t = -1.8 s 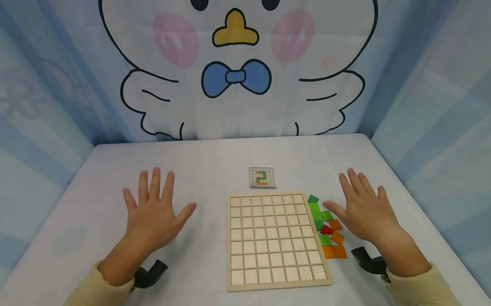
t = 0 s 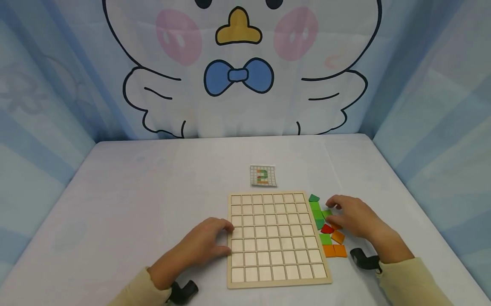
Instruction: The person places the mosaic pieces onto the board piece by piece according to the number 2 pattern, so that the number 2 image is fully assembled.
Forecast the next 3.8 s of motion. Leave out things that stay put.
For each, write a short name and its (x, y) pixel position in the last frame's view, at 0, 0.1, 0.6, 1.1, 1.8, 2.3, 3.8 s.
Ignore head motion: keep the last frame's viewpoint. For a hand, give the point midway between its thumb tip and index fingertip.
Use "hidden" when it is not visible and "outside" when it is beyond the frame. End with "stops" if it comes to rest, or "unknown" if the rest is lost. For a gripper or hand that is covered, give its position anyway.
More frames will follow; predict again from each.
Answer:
light green square tile: (327, 213) (327, 213) (327, 214) (328, 211) (322, 206) (307, 201) (264, 204)
right hand: (325, 212) (326, 213) (326, 213) (325, 211) (320, 204) (307, 200) (264, 203)

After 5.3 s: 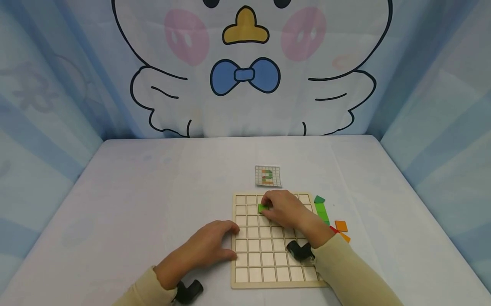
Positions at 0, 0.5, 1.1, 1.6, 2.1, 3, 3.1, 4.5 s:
right hand: (262, 207) (262, 207) (264, 205) (272, 199) (292, 195) (320, 200) stops

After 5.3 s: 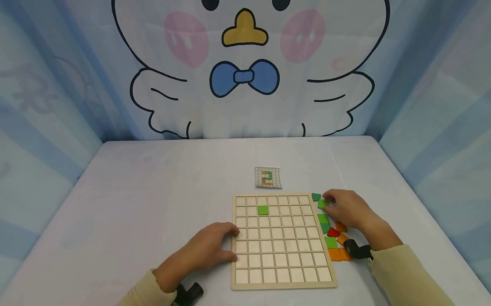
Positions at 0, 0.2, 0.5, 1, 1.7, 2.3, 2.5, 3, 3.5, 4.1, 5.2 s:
light green square tile: (323, 204) (323, 204) (320, 201) (309, 200) (289, 202) (277, 204) (276, 205) (275, 208) stops
right hand: (323, 203) (322, 201) (320, 199) (311, 197) (291, 200) (278, 203) (277, 204) (276, 205) (276, 205) (275, 205) (289, 193)

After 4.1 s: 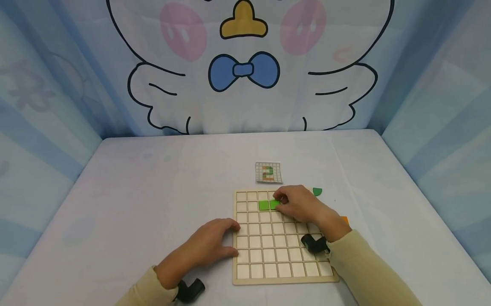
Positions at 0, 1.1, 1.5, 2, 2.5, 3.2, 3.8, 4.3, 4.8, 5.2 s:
right hand: (276, 201) (290, 189) (309, 185) (316, 187) (315, 189) (318, 189) (318, 188) (317, 188) stops

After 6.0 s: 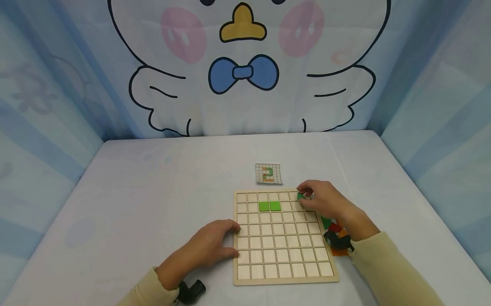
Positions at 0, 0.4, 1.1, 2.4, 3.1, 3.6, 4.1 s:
dark green quarter-circle tile: (301, 196) (294, 199) (289, 202) (285, 206) stops
right hand: (299, 195) (292, 198) (286, 200) (283, 202) (297, 192) (310, 195) (319, 203)

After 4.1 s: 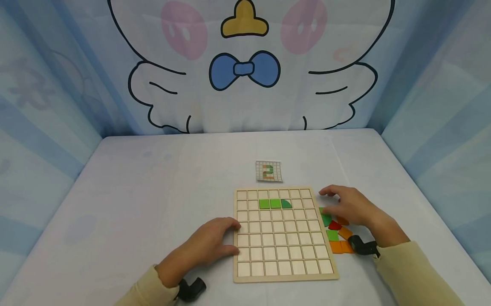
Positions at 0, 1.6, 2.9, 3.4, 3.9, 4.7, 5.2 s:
light green square tile: (324, 212) (324, 203) (318, 201) (308, 205) (297, 210) (291, 214) (289, 213)
right hand: (320, 201) (323, 203) (317, 199) (308, 202) (297, 208) (289, 212) (288, 211)

